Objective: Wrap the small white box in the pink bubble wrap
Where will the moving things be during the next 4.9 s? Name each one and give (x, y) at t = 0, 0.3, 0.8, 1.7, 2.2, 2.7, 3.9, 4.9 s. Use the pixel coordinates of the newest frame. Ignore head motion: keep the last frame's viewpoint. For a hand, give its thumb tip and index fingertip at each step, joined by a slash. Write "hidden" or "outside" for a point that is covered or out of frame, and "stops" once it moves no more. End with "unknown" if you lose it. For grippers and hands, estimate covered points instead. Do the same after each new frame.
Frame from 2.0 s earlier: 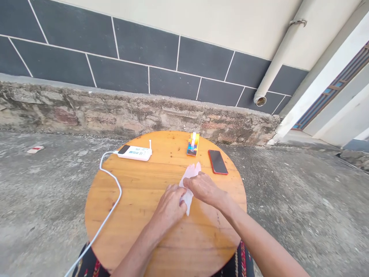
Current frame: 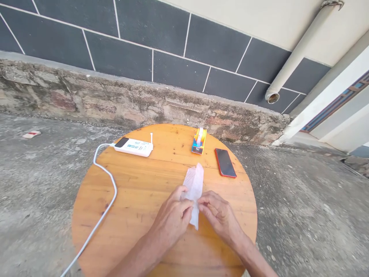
pink bubble wrap sheet: (194, 193) (193, 193) (193, 193) (193, 194) (193, 196) (194, 214) (193, 221) (189, 217)
small white box: hidden hidden hidden hidden hidden hidden (196, 244) (191, 232)
left hand: (186, 206)/(192, 216) (186, 205)/(195, 213) (186, 206)/(196, 210) (186, 207)/(196, 210) (189, 211)/(198, 212) (193, 237)/(201, 238) (196, 223)/(194, 239) (185, 244)/(196, 223)
right hand: (202, 205)/(197, 206) (205, 194)/(199, 192) (200, 195)/(194, 190) (203, 201)/(197, 193) (197, 228)/(193, 204) (205, 257)/(196, 228) (198, 238)/(196, 233) (199, 242)/(192, 223)

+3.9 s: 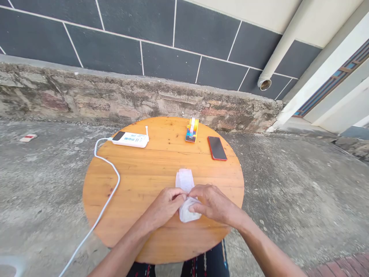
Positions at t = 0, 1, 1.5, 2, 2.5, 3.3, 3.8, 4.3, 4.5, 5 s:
small white box: (189, 211) (185, 203) (185, 207) (185, 206) (186, 200) (185, 210) (185, 205) (183, 197) (183, 195) (185, 190)
left hand: (188, 195)/(188, 207) (181, 212)/(190, 196) (175, 192)/(181, 188) (177, 195)/(188, 199) (172, 197)/(184, 191) (181, 187)/(179, 193) (179, 191)/(174, 197) (176, 189)/(171, 196) (174, 189)/(169, 195) (180, 193)/(183, 184)
right hand: (191, 207)/(189, 203) (192, 209)/(186, 196) (189, 216)/(184, 199) (190, 218)/(183, 199) (187, 214)/(186, 206) (189, 222)/(182, 202) (189, 218)/(182, 200) (184, 202)/(185, 197) (184, 198)/(181, 189) (185, 187)/(184, 180)

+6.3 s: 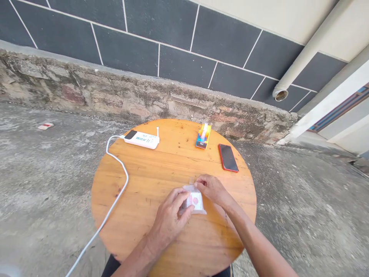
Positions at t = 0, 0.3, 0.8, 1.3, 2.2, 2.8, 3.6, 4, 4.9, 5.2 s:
left hand: (189, 205)/(192, 196) (189, 205)/(193, 197) (189, 205)/(194, 196) (189, 209)/(193, 196) (189, 208)/(193, 195) (190, 207)/(194, 195) (188, 209)/(191, 194) (188, 209)/(191, 193) (182, 206)/(183, 183) (183, 206)/(185, 184)
right hand: (197, 185)/(197, 188) (196, 188)/(197, 189) (192, 181)/(192, 175) (193, 180)/(193, 177) (199, 192)/(194, 194) (200, 203)/(192, 202) (197, 212)/(199, 188) (197, 210)/(199, 189) (196, 209)/(198, 185) (196, 208)/(198, 186)

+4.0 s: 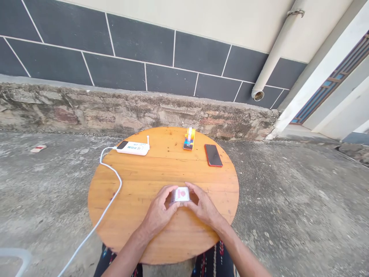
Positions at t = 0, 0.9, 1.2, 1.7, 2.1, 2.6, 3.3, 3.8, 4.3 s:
left hand: (176, 201)/(178, 187) (171, 200)/(171, 180) (171, 200)/(172, 181) (171, 200)/(172, 183) (171, 200)/(172, 183) (171, 204)/(170, 180) (171, 203)/(172, 179) (172, 202)/(177, 183) (172, 203)/(182, 191)

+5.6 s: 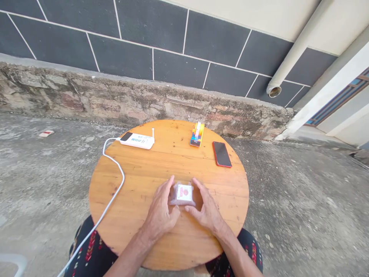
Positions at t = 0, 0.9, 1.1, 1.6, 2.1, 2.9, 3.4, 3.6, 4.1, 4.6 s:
left hand: (173, 205)/(173, 177) (174, 202)/(174, 177) (174, 200)/(174, 177) (174, 199)/(174, 177) (169, 204)/(170, 176) (164, 200)/(164, 176) (164, 197)/(164, 176) (165, 196)/(165, 177) (177, 197)/(174, 178) (178, 196)/(175, 179)
right hand: (188, 206)/(194, 180) (191, 204)/(194, 180) (191, 202)/(194, 180) (192, 201)/(195, 180) (197, 204)/(196, 179) (202, 195)/(200, 179) (202, 194)/(200, 180) (201, 194)/(200, 180) (199, 198)/(196, 182) (198, 197)/(196, 183)

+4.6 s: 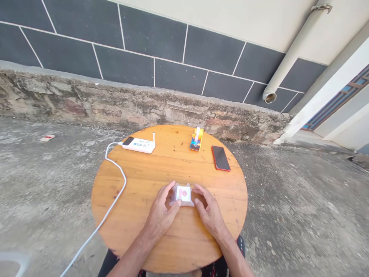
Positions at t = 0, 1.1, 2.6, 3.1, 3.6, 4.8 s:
small white box: (183, 194) (182, 195) (182, 205) stops
left hand: (178, 199)/(175, 183) (177, 198)/(176, 184) (180, 212)/(175, 180) (180, 207)/(178, 186) (166, 197)/(169, 198) (161, 194)/(162, 188)
right hand: (198, 200)/(196, 186) (187, 187)/(185, 192) (192, 156)/(193, 161) (197, 153)/(194, 154) (202, 190)/(197, 186) (195, 211)/(193, 200)

